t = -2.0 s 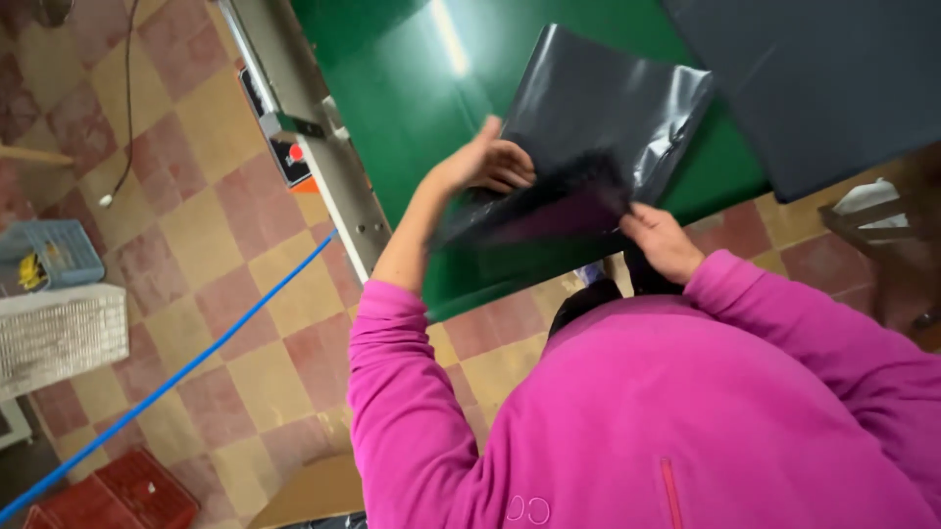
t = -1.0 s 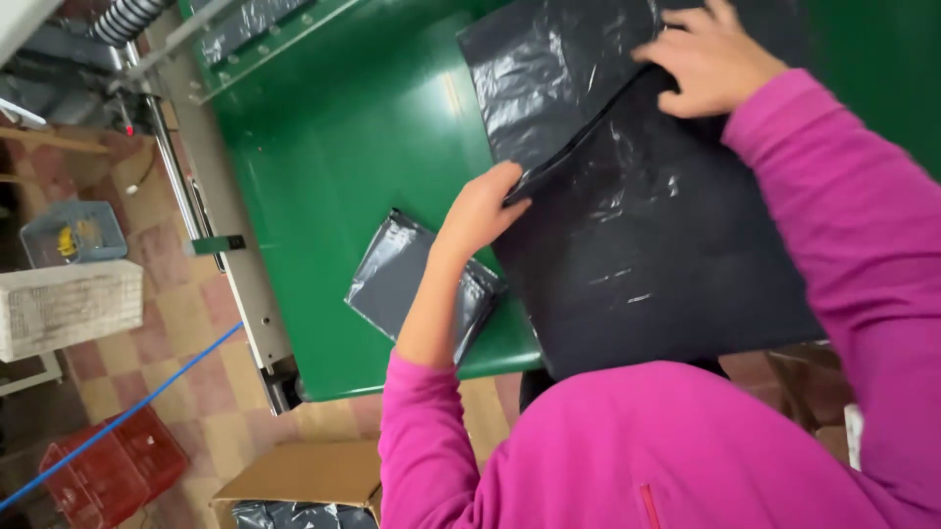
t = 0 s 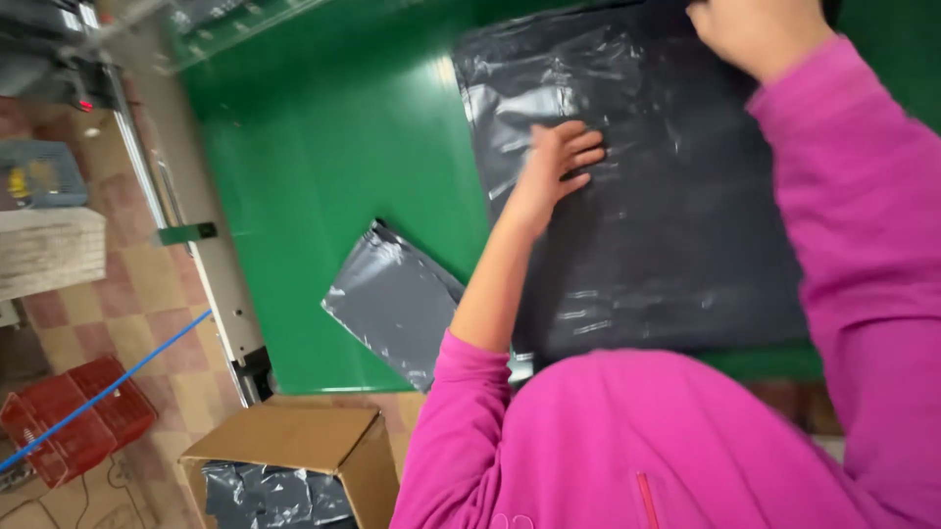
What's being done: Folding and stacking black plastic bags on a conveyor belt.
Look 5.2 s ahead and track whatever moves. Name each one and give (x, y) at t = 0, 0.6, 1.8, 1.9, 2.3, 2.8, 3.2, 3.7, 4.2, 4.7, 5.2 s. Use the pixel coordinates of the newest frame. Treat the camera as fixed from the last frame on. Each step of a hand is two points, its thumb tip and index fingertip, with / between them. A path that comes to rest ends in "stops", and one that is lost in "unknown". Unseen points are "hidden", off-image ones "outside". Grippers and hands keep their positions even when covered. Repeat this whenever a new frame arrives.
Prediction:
narrow black plastic bag bundle: (394, 303) (394, 303) (394, 303) (394, 303) (394, 303) (430, 309) (425, 401) hidden hidden hidden hidden
wide black plastic bag bundle: (640, 184) (642, 265) (749, 280) (753, 294) (458, 313) (443, 284) (441, 388) (908, 474) (915, 482) outside hidden
left hand: (557, 144)/(563, 117) (544, 323)/(504, 272) (691, 240)/(669, 216) (689, 286)/(674, 271) (361, 316)/(338, 298) (392, 248)/(364, 223) (394, 386)/(396, 389) (834, 525)/(867, 504) (904, 479)/(940, 430) outside/(940, 524) (456, 404)/(462, 399)

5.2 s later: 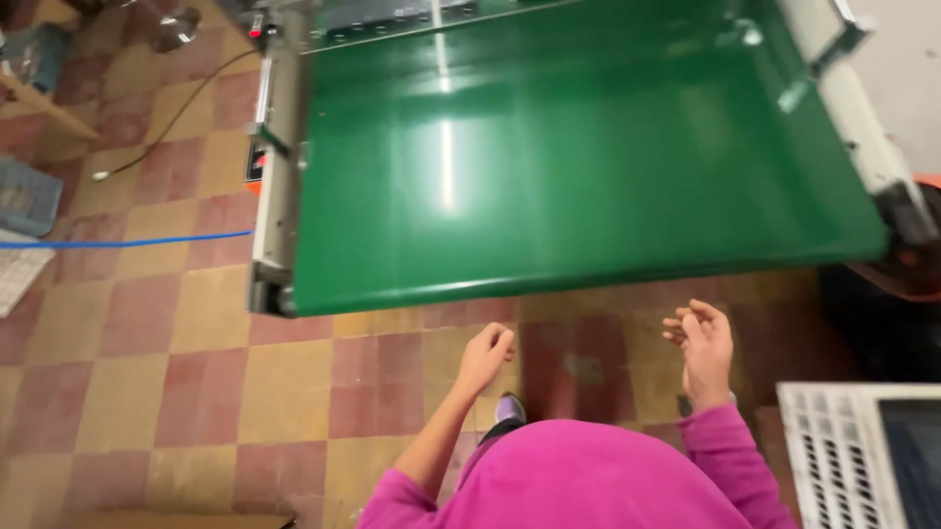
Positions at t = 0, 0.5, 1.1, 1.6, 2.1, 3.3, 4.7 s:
narrow black plastic bag bundle: hidden hidden (375, 86) (407, 213) (417, 189) (396, 141) (430, 171)
wide black plastic bag bundle: hidden hidden (601, 55) (658, 202) (651, 156) (559, 114) (559, 114)
left hand: (515, 334)/(515, 340) (416, 326)/(426, 335) (428, 323)/(433, 326) (407, 328)/(425, 332) (362, 162)/(372, 164) (346, 216)/(326, 204) (372, 259)/(366, 229)
right hand: (691, 317)/(697, 302) (632, 296)/(648, 286) (642, 292)/(640, 295) (680, 308)/(661, 304) (725, 112)/(708, 101) (492, 148)/(502, 132) (480, 251)/(470, 222)

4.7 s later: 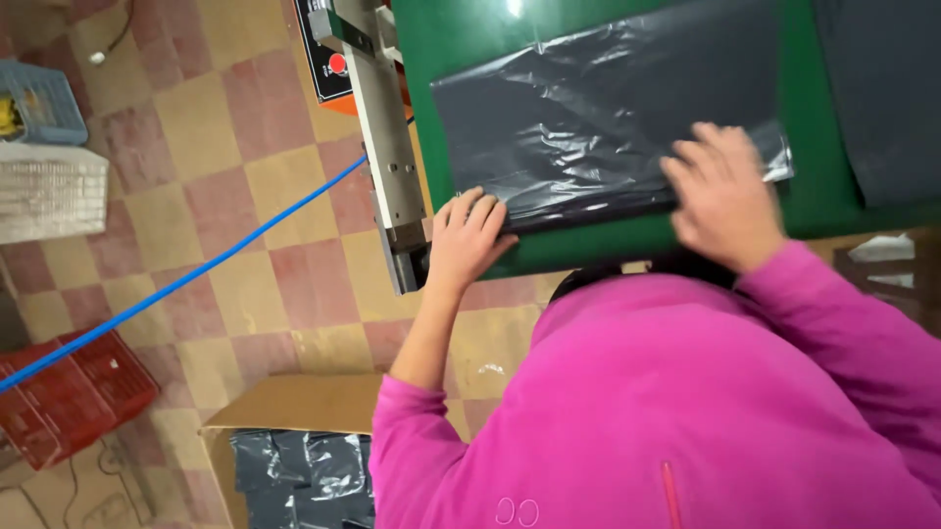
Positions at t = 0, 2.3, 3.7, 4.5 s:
narrow black plastic bag bundle: (610, 118) (556, 136) stops
wide black plastic bag bundle: (887, 96) outside outside outside
left hand: (508, 230)/(494, 195) outside (794, 208)/(785, 200) outside
right hand: (672, 203)/(656, 163) outside (837, 195)/(844, 143) outside

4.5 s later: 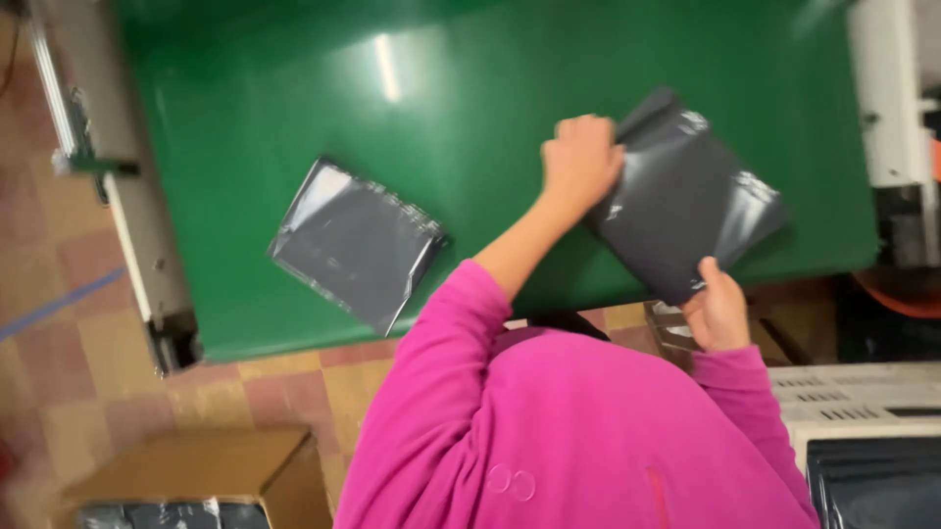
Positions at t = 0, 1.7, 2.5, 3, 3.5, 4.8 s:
wide black plastic bag bundle: (687, 195) (759, 338) hidden hidden hidden hidden
left hand: (624, 146)/(606, 134) (542, 347)/(537, 335) (178, 254)/(141, 258) (176, 150)/(122, 130) (164, 151)/(129, 139) (367, 292)/(383, 291)
right hand: (709, 256)/(687, 248) (767, 339)/(773, 331) unknown

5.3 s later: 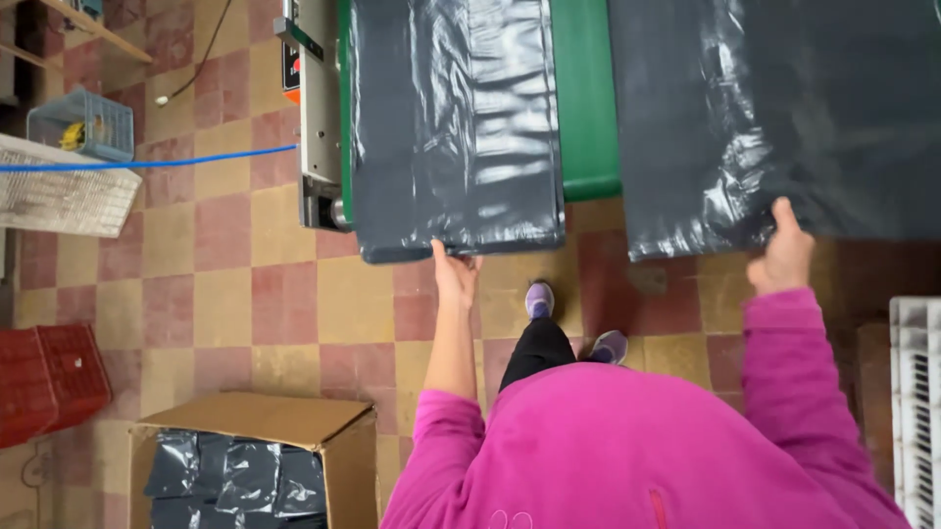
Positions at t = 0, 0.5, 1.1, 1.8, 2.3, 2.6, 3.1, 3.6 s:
narrow black plastic bag bundle: (456, 125) (444, 120) (416, 33) (647, 107) stops
wide black plastic bag bundle: (779, 125) (745, 62) (857, 54) stops
stack of folded black plastic bags: (925, 279) (925, 279) (925, 279) (925, 279) (925, 279) (734, 296) (727, 290) (697, 258)
left hand: (433, 242)/(460, 234) (365, 136)/(370, 119) outside (688, 136)/(677, 127) (708, 135)/(719, 86) (673, 291)/(689, 253) (629, 235)/(611, 224) (618, 210)/(598, 200)
right hand: (787, 199)/(782, 187) (900, 22)/outside (776, 107)/(771, 93) (748, 288)/(748, 285) (741, 289)/(770, 283) (699, 339)/(678, 332) (677, 318)/(658, 305) (625, 280)/(617, 271)

